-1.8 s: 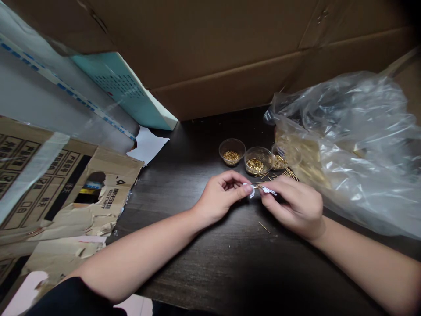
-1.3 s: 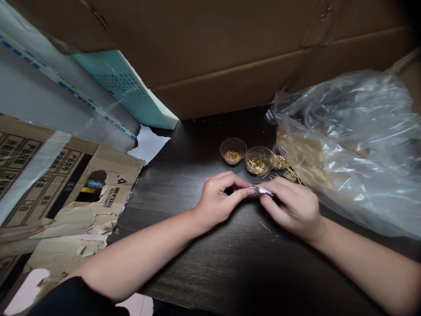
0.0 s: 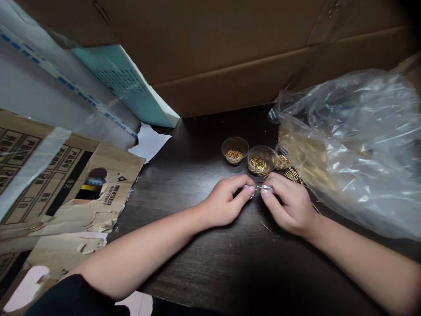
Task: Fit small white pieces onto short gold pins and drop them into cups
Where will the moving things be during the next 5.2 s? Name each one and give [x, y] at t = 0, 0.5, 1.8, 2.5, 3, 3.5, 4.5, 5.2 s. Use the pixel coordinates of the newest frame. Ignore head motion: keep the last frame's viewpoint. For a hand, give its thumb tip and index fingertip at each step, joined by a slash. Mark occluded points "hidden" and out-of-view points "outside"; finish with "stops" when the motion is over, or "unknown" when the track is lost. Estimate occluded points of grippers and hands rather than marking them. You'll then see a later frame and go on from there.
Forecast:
small folded white paper piece: [251, 192] [251, 195] [250, 197] [251, 198] [251, 200] stops
short gold pin: [259, 187] [260, 194] [260, 196] stops
left hand: [257, 190]/[254, 196] [258, 193]/[256, 200] [258, 197]/[256, 203] [256, 198]/[256, 202] [255, 200]/[256, 205] [254, 201]/[256, 204] [256, 197]/[261, 201] [257, 200]/[258, 204]
right hand: [263, 192]/[266, 200] [265, 193]/[275, 208] [262, 193]/[272, 212] [262, 195]/[273, 208] [260, 194]/[273, 209] [260, 195]/[272, 209] [264, 194]/[270, 208] [264, 193]/[275, 210]

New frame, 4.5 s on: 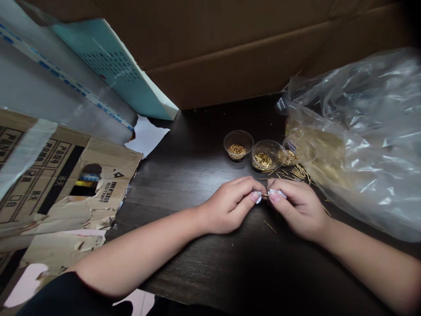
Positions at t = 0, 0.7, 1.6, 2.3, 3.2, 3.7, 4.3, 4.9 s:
small folded white paper piece: [258, 197] [258, 201] hidden [256, 201] [256, 202] [256, 199] [248, 189] [247, 187]
small folded white paper piece: [276, 193] [277, 194] [268, 196] [268, 195] [267, 196] [270, 194] hidden hidden
short gold pin: [265, 197] [265, 197] [261, 197] [260, 197] [261, 198] [262, 194] [261, 189] [260, 187]
left hand: [261, 197]/[266, 201] [261, 200]/[262, 204] [255, 201]/[258, 204] [257, 199]/[259, 204] [257, 200]/[260, 206] [258, 198]/[264, 198] [255, 190]/[259, 191] [255, 187]/[258, 188]
right hand: [269, 193]/[276, 208] [269, 193]/[281, 211] [265, 197]/[278, 211] [264, 196]/[274, 209] [264, 197]/[275, 211] [266, 193]/[276, 209] [277, 188]/[265, 173] [269, 192]/[265, 190]

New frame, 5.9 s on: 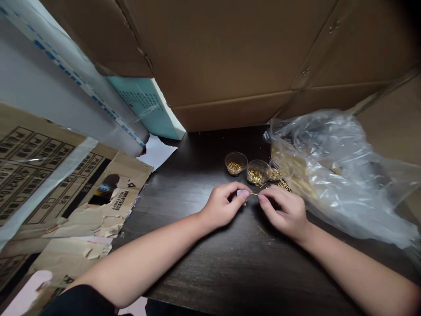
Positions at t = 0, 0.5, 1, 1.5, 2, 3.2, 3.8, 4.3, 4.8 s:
left hand: [249, 193]/[251, 195] [250, 193]/[248, 199] [251, 195]/[250, 201] [252, 197]/[252, 202] [253, 198]/[252, 203] [253, 196]/[253, 201] [252, 197]/[253, 201] [253, 201]/[255, 203] [253, 204]/[256, 204]
right hand: [260, 199]/[258, 200] [363, 167]/[366, 170] [343, 165]/[343, 165] [279, 172]/[278, 175] [280, 171]/[279, 175] [263, 201]/[260, 188] [260, 201]/[258, 200] [258, 201]/[256, 200] [258, 203]/[256, 205]

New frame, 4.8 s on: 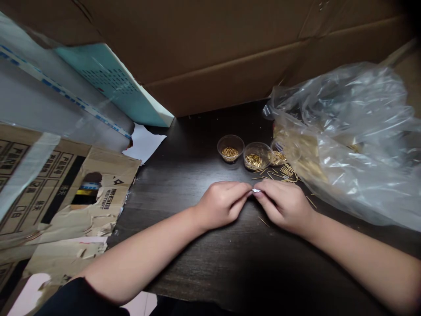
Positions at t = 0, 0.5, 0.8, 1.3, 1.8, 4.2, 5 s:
small folded white paper piece: hidden hidden hidden hidden hidden [235, 193] [245, 191]
small folded white paper piece: [257, 190] [258, 197] [265, 196] [269, 198] [269, 192] hidden [277, 195]
short gold pin: [255, 191] [257, 194] [259, 195] [262, 197] [262, 191] hidden [268, 191]
left hand: [250, 196]/[253, 195] [252, 199]/[255, 199] [251, 193]/[252, 197] [259, 146]/[263, 142] [254, 156]/[256, 156] [255, 194]/[251, 194] [253, 191]/[257, 185]
right hand: [255, 194]/[254, 196] [257, 199]/[259, 205] [262, 199]/[262, 205] [266, 200]/[264, 206] [268, 195]/[264, 199] [318, 276]/[300, 271] [269, 195]/[266, 195]

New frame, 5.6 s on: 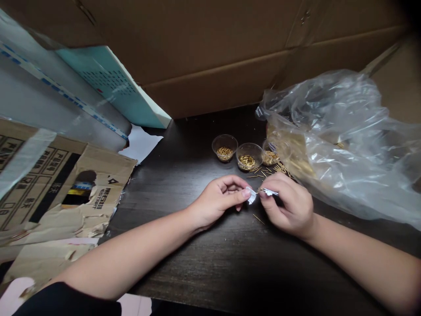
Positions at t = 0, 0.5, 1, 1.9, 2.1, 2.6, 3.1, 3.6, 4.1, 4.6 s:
small folded white paper piece: [270, 192] [269, 191] [270, 192] [265, 192] [263, 192] [262, 187] [259, 192] [259, 192] [261, 191] [256, 194]
short gold pin: [261, 190] [260, 189] [261, 188] [256, 189] [255, 190] [255, 186] [251, 192] [251, 194] [252, 193] [249, 196]
left hand: [256, 195]/[249, 192] [255, 195]/[246, 191] [254, 193]/[244, 190] [257, 197]/[246, 194] [253, 196]/[249, 192] [247, 193]/[247, 193] [248, 194]/[248, 194] [249, 196]/[247, 196] [256, 197]/[248, 196] [246, 198]/[247, 199]
right hand: [261, 194]/[260, 196] [261, 193]/[258, 196] [261, 193]/[259, 195] [258, 193]/[257, 193] [255, 193]/[254, 194] [258, 191]/[257, 197] [255, 195]/[257, 204] [255, 195]/[259, 205] stops

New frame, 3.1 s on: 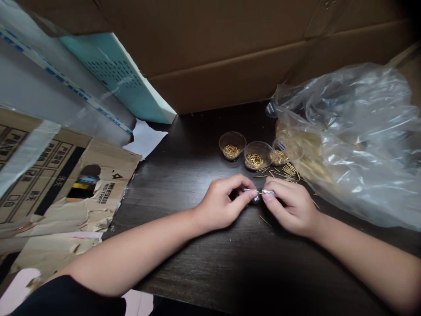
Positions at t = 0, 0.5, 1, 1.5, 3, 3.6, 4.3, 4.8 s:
small folded white paper piece: [255, 196] [254, 196] [255, 198] [251, 198] hidden hidden [251, 197] [225, 163]
small folded white paper piece: [268, 192] [268, 192] [270, 192] [265, 195] [258, 198] [258, 196] [260, 194] [267, 191]
left hand: [256, 194]/[255, 195] [257, 196]/[255, 197] [265, 198]/[257, 197] [254, 198]/[254, 200] [248, 203]/[250, 204] [251, 201]/[253, 202] [252, 198]/[254, 196] [236, 162]/[234, 168]
right hand: [264, 195]/[265, 205] [264, 195]/[267, 206] [265, 195]/[268, 208] [262, 197]/[266, 209] [256, 201]/[271, 213] [255, 199]/[269, 211] [257, 196]/[267, 210] [261, 191]/[274, 206]

